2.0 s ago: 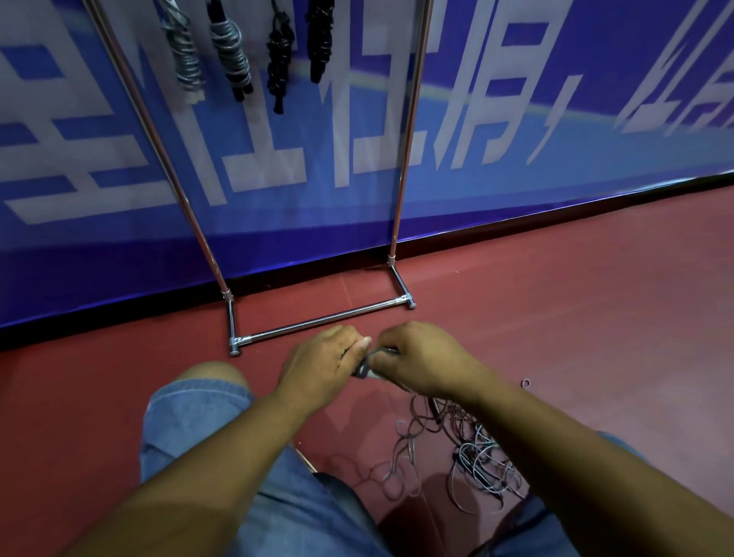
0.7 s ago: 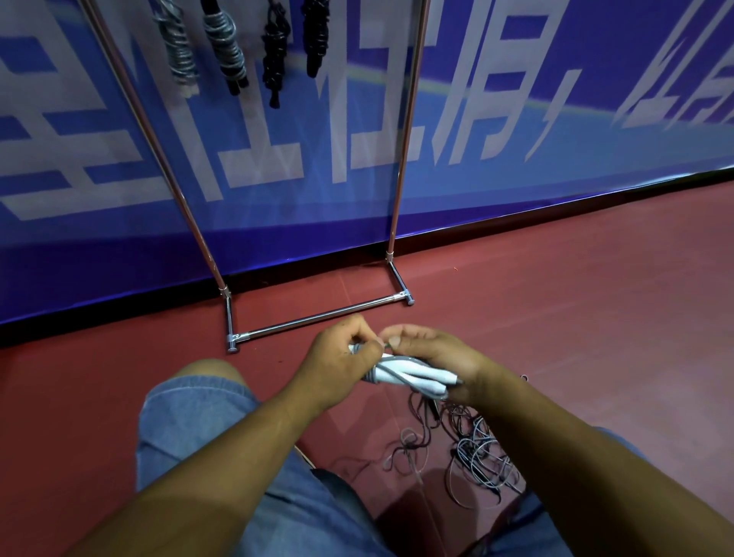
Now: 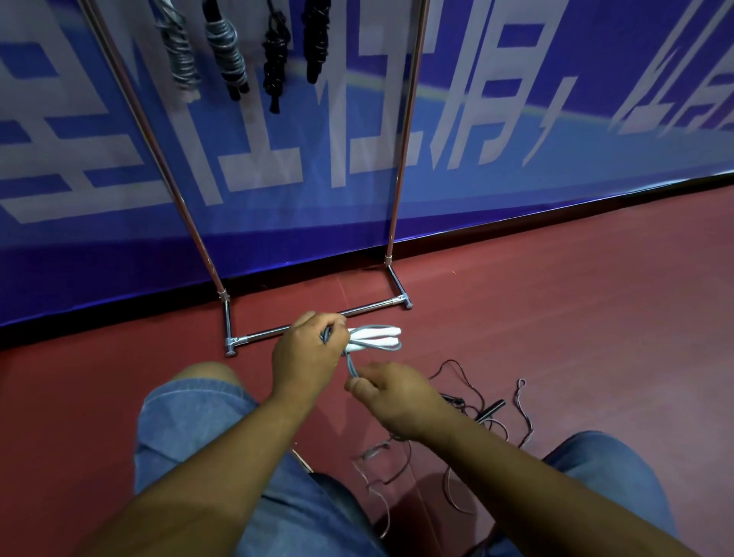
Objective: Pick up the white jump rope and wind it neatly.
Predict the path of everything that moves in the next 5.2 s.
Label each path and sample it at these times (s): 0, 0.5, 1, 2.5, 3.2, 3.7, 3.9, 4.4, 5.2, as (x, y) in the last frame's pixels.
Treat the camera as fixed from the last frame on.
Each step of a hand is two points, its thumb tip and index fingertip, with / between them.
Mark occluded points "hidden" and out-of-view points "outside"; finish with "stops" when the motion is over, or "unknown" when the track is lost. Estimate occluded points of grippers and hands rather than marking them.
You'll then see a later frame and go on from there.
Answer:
white-handled jump rope with grey cord: (358, 339) (360, 371) (365, 378) (366, 356) (361, 368) (374, 403) (380, 409) (385, 378) (335, 331)
left hand: (338, 325)/(345, 325) (351, 343)/(356, 350) (383, 377)/(366, 365) (339, 345)/(355, 351) (343, 343)/(334, 349) (363, 367)/(349, 379) (365, 364)/(352, 378) (373, 348)/(360, 359) (322, 313)/(319, 318)
right hand: (351, 379)/(375, 398) (367, 349)/(370, 364) (370, 357)/(376, 373) (368, 369)/(355, 373) (356, 399)/(382, 414) (378, 381)/(388, 398) (380, 378)/(382, 392) (391, 377)/(377, 385) (331, 370)/(342, 389)

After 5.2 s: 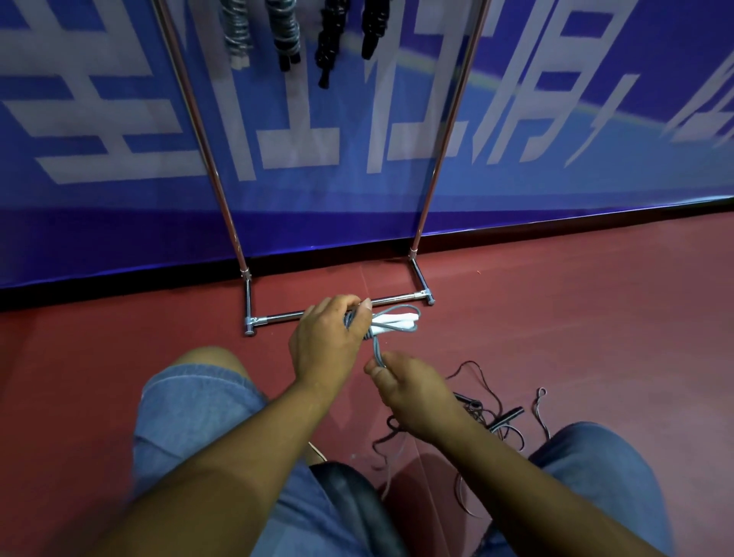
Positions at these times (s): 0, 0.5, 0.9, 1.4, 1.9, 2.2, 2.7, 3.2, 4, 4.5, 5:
white-handled jump rope with grey cord: (376, 322) (406, 369) (424, 395) (418, 386) (414, 344) (426, 356) (408, 362) (406, 351) (397, 300) (390, 305) (391, 362)
left hand: (365, 302)/(359, 307) (402, 346)/(386, 350) (421, 356)/(407, 365) (434, 372)/(412, 371) (412, 324)/(400, 340) (424, 353)/(409, 327) (425, 349)/(423, 338) (426, 352)/(427, 336) (413, 309)/(416, 298) (401, 324)/(397, 301) (398, 371)/(397, 348)
right hand: (370, 362)/(380, 383) (410, 394)/(419, 403) (439, 365)/(446, 382) (425, 367)/(426, 385) (419, 365)/(415, 386) (411, 387)/(417, 401) (413, 370)/(408, 369) (414, 371)/(414, 374) (405, 382)/(415, 326) (417, 341)/(427, 359) (406, 356)/(417, 357)

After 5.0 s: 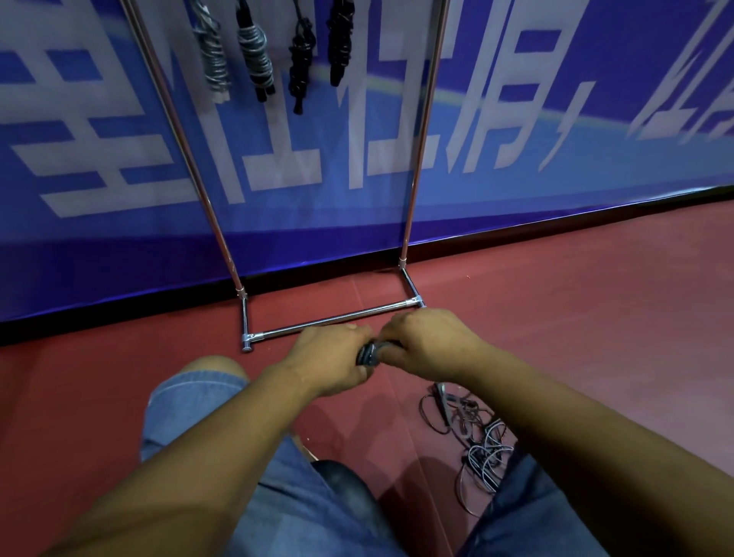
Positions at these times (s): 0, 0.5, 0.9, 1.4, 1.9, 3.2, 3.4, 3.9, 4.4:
white-handled jump rope with grey cord: (367, 354) (388, 375) (384, 350) (356, 328) (368, 367) (378, 361) (372, 352) (361, 350) (359, 350)
left hand: (375, 362)/(374, 342) (382, 396)/(385, 374) (394, 373)/(402, 329) (365, 344)/(360, 308) (362, 370)/(379, 347) (398, 384)/(395, 349) (392, 365)/(385, 349) (370, 364)/(362, 329) (360, 361)/(359, 333)
right hand: (378, 345)/(390, 347) (400, 353)/(405, 356) (400, 353)/(396, 356) (383, 367)/(394, 382) (382, 370)/(395, 376) (396, 369)/(395, 387) (390, 388)/(386, 394) (384, 392)/(386, 406) (376, 379)/(392, 393)

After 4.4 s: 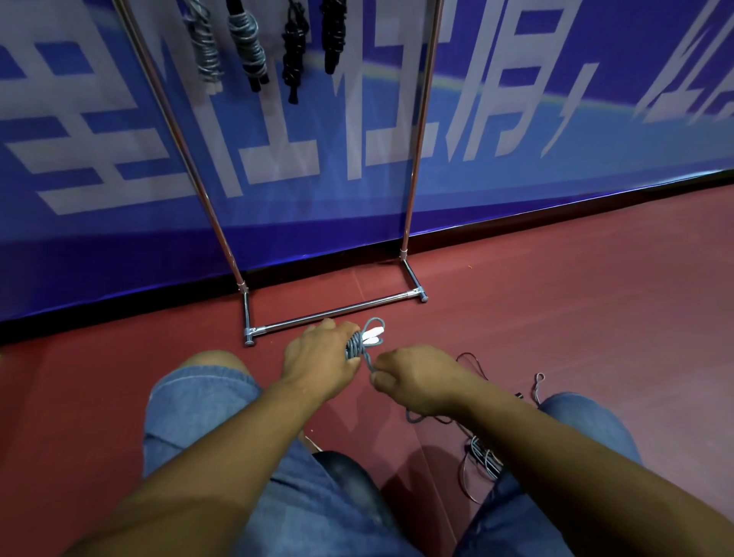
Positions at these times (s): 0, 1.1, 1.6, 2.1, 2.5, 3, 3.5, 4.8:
white-handled jump rope with grey cord: (358, 342) (383, 369) (353, 329) (336, 326) (343, 328) (377, 355) (387, 363) (368, 337)
left hand: (359, 353)/(358, 325) (387, 396)/(402, 352) (372, 348)/(367, 313) (345, 337)/(338, 309) (346, 338)/(339, 310) (368, 354)/(383, 335) (386, 375)/(400, 347) (374, 351)/(365, 320)
right hand: (375, 371)/(392, 384) (401, 376)/(403, 382) (393, 360)/(383, 397) (370, 384)/(362, 405) (360, 386)/(380, 401) (395, 313)/(399, 335) (413, 329)/(420, 349) (395, 349)/(385, 344)

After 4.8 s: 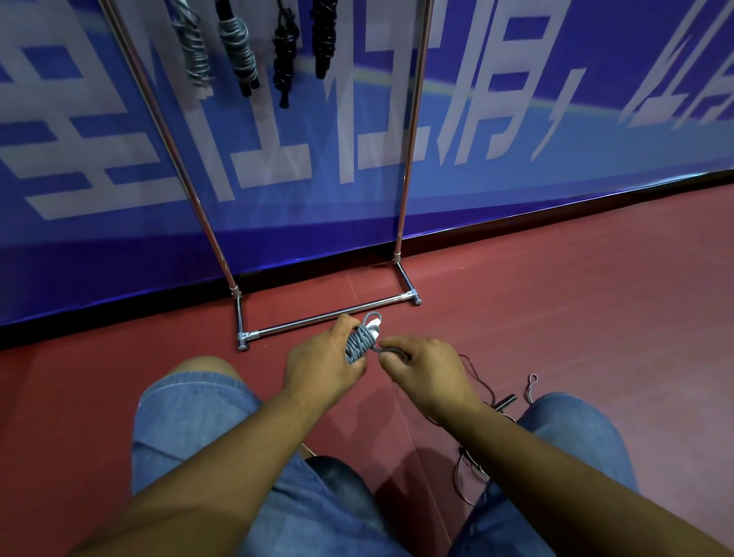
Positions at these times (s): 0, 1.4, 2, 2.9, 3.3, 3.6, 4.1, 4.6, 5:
white-handled jump rope with grey cord: (360, 341) (372, 346) (367, 346) (371, 356) (369, 356) (367, 355) (367, 342) (360, 348) (355, 343)
left hand: (366, 354)/(356, 324) (389, 365)/(383, 322) (382, 351)/(380, 323) (391, 364)/(399, 330) (383, 366)/(391, 323) (379, 365)/(383, 337) (384, 349)/(380, 308) (366, 328)/(379, 318) (365, 339)/(361, 328)
right hand: (386, 353)/(377, 348) (377, 328)/(380, 327) (379, 332)/(381, 303) (380, 348)/(388, 349) (391, 340)/(368, 337) (386, 340)/(383, 336) (385, 326)/(386, 333) (384, 331)/(372, 326) (372, 330)/(373, 335)

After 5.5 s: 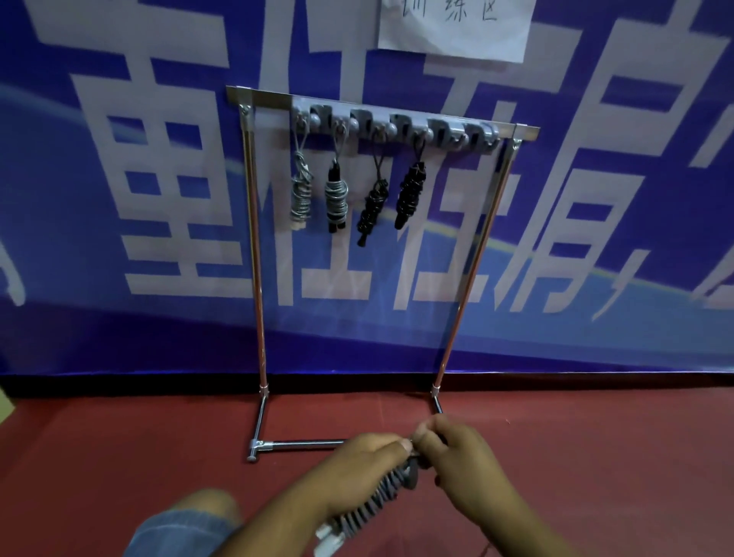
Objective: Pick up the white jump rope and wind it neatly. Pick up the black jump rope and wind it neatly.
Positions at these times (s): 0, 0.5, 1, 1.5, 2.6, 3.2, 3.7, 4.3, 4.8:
white-handled jump rope with grey cord: (373, 500) (401, 411) (403, 368) (399, 362) (453, 238) (457, 221) (454, 219) (446, 209) (442, 212)
left hand: (408, 440)/(421, 462) (429, 386)/(421, 400) (436, 346)/(425, 352) (422, 334)/(421, 342) (458, 185)/(458, 201) (451, 164)/(458, 175) (445, 171)/(451, 180) (457, 217)/(443, 208) (446, 248)/(433, 235)
right hand: (418, 435)/(415, 452) (448, 349)/(437, 356) (444, 294)/(432, 300) (435, 281)/(423, 287) (450, 236)/(450, 231) (447, 221)/(462, 204) (447, 225)/(460, 208) (438, 262)/(458, 241) (469, 297)/(481, 278)

